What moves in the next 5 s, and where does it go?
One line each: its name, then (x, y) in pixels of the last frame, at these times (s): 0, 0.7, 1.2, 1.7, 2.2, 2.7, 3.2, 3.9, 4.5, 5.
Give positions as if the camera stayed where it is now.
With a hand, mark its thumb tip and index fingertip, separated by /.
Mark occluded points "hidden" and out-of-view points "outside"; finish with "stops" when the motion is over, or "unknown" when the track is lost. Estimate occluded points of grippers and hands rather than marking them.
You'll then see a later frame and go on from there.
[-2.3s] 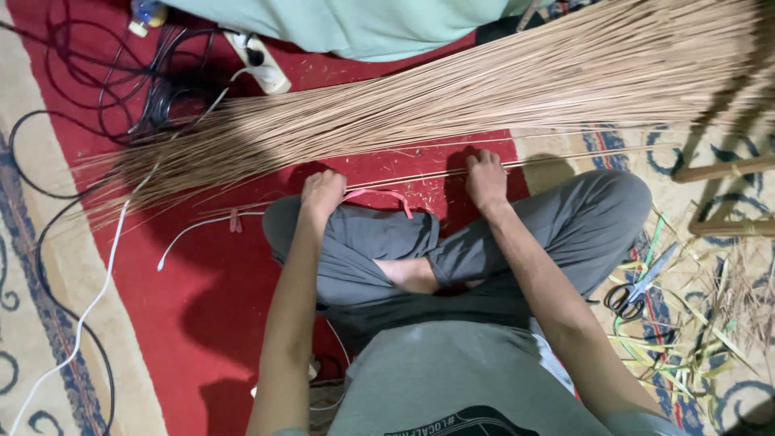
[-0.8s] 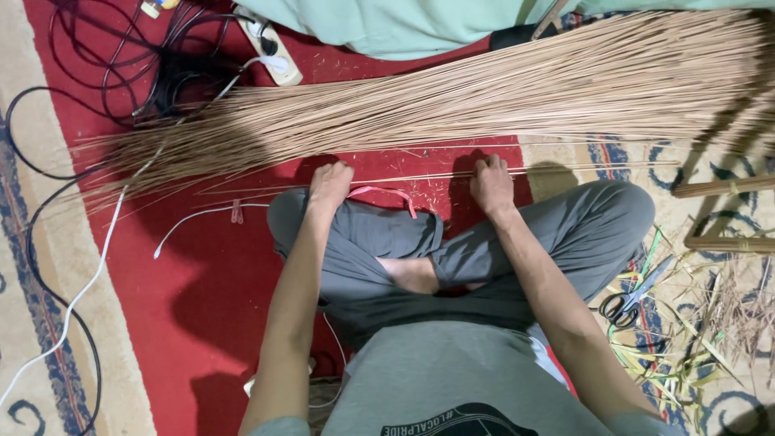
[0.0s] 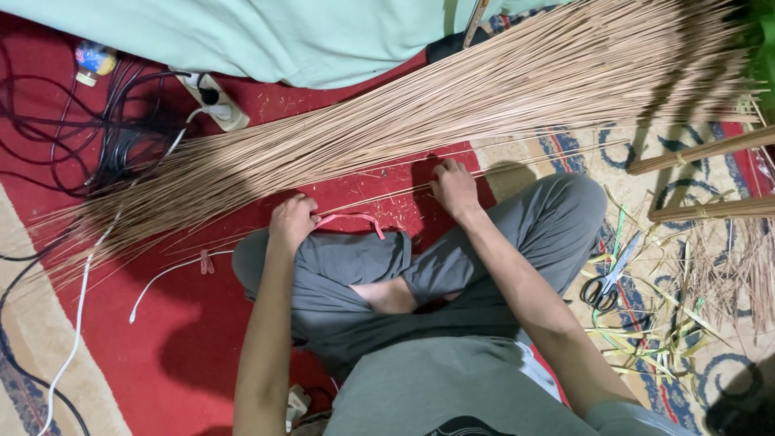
thin palm-leaf rib sticks: (394, 194) (416, 182) stops
thin palm-leaf rib stick: hidden hidden hidden hidden hidden hidden hidden (409, 153) (355, 174) (317, 180)
left hand: (318, 219)/(314, 207) (346, 169)/(351, 164) (339, 165)/(347, 154) (350, 161)/(351, 153) (344, 165)/(345, 162) (308, 164)/(308, 159) (341, 160)/(329, 135) (329, 184)/(330, 180) (413, 166)/(420, 163) (445, 172)/(443, 171)
right hand: (432, 186)/(435, 176) (442, 139)/(438, 136) (444, 139)/(441, 140) (450, 135)/(445, 135) (480, 128)/(471, 130) (556, 82)/(552, 86) (498, 106)/(489, 107) (483, 136)/(485, 134) (462, 160)/(456, 155) (454, 168)/(456, 171)

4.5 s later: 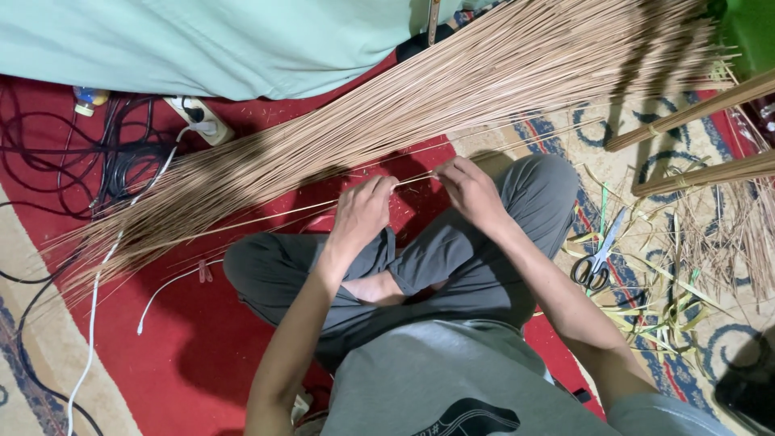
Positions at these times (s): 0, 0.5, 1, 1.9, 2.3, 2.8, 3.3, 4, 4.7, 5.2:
thin palm-leaf rib stick: (333, 202) (294, 213) (323, 191) (407, 181) (420, 176) (423, 170) (402, 168) (384, 195) (380, 201) (379, 202)
left hand: (388, 189)/(395, 186) (419, 193)/(418, 192) (401, 175)/(402, 175) (398, 182)/(401, 183) (399, 182)/(395, 182) (387, 181)/(385, 179) (354, 189)/(351, 185) (339, 215)/(338, 211) (320, 215)/(321, 214) (314, 219)/(320, 210)
right hand: (438, 179)/(432, 174) (427, 189)/(429, 191) (476, 160)/(475, 159) (464, 168)/(451, 158) (433, 178)/(424, 172) (442, 169)/(424, 163) (454, 161)/(434, 157) (443, 184)/(428, 179) (448, 184)/(432, 181) (447, 187)/(432, 184)

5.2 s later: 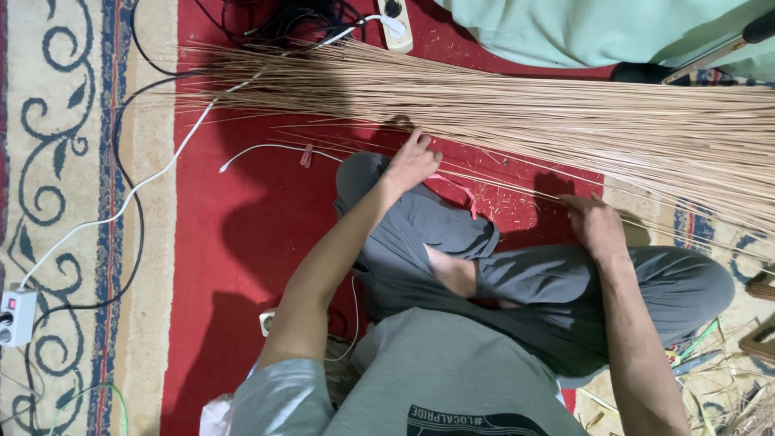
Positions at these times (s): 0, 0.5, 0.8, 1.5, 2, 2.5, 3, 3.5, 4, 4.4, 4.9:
thin palm-leaf rib stick: (499, 185) (504, 183) (507, 185) (504, 180) (513, 182) (519, 184) hidden hidden hidden hidden hidden
left hand: (429, 162)/(439, 157) (420, 154)/(424, 151) (410, 152)/(413, 148) (393, 127)/(391, 132) (433, 162)/(428, 155) (450, 161)/(441, 162) (452, 169)/(450, 164) (464, 182)/(460, 175) (466, 178)/(458, 177) (441, 170)/(444, 168) (442, 169)/(443, 163)
right hand: (575, 213)/(562, 201) (580, 204)/(569, 197) (556, 203)/(554, 198) (564, 193)/(556, 196) (566, 202)/(566, 205) (568, 208)/(566, 200) (575, 207)/(576, 188) (579, 210)/(578, 203) (574, 209)/(574, 201) (583, 201)/(579, 198) (582, 203)/(578, 197)

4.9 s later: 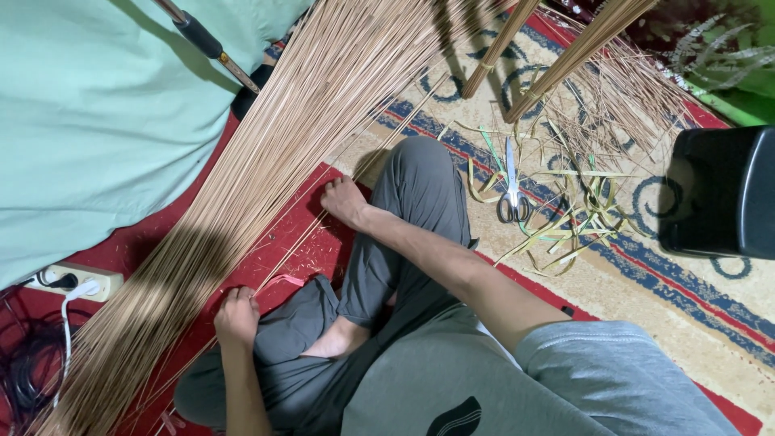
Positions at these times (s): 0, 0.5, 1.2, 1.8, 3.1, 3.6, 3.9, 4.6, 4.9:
thin palm-leaf rib sticks: (303, 239) (262, 259) (209, 296) (231, 281) (261, 262) (234, 276) (209, 291) (103, 333) (103, 333)
left hand: (253, 300)/(250, 296) (253, 309)/(250, 299) (243, 302)/(245, 294) (249, 300)/(250, 296) (254, 302)/(250, 295) (252, 303)/(250, 299) (250, 302)/(248, 298) (233, 288)/(228, 286) (259, 254)/(251, 248)
right hand: (336, 201)/(332, 200) (335, 203)/(329, 200) (331, 199)/(329, 198) (336, 199)/(334, 201) (340, 198)/(337, 197) (338, 199)/(335, 199) (337, 200)/(331, 198) (310, 201)/(302, 195) (281, 216)/(278, 216)

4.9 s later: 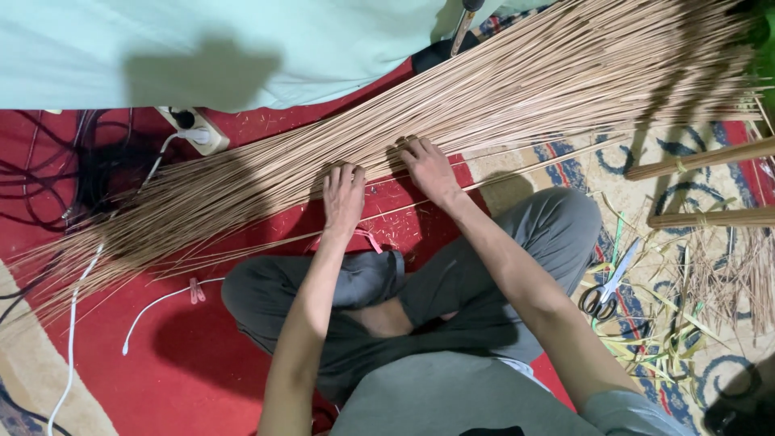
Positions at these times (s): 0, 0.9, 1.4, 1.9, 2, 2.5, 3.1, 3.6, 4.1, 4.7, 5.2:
thin palm-leaf rib stick: hidden (366, 175) (364, 180) (364, 200) (369, 205) (376, 203) (394, 191) (341, 209) (348, 209) (388, 198) (409, 186)
left hand: (362, 182)/(361, 173) (365, 185)/(364, 176) (350, 197)/(352, 189) (364, 208)/(368, 203) (381, 209)/(384, 202) (388, 205)/(389, 200) (387, 198)/(391, 192) (401, 204)/(404, 200) (407, 202)/(407, 199) (396, 199)/(401, 195) (380, 200)/(384, 194)
right hand: (406, 162)/(402, 160) (380, 179)/(375, 179) (401, 175)/(394, 174) (413, 189)/(409, 189) (401, 196)/(399, 196) (400, 197)/(395, 196) (436, 185)/(429, 187) (429, 199)/(427, 200) (420, 199)/(416, 199) (409, 195)/(415, 197) (438, 181)/(432, 182)

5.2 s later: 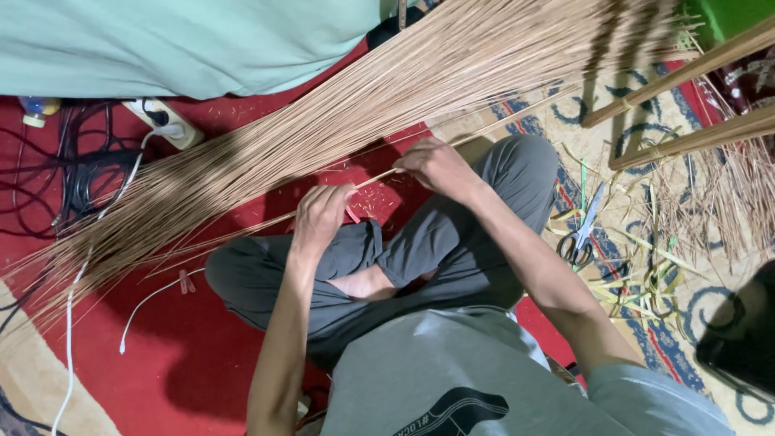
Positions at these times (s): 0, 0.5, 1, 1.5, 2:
thin palm-leaf rib stick: (375, 178) (365, 188) (366, 182) (349, 185) (344, 186)
left hand: (350, 194)/(353, 188) (355, 195)/(358, 192) (338, 199)/(342, 194) (306, 205)/(310, 200) (290, 213)/(294, 209)
right hand: (402, 170)/(397, 171) (371, 192)/(373, 192) (392, 175)/(392, 176) (387, 172)/(382, 174) (388, 171)/(384, 172)

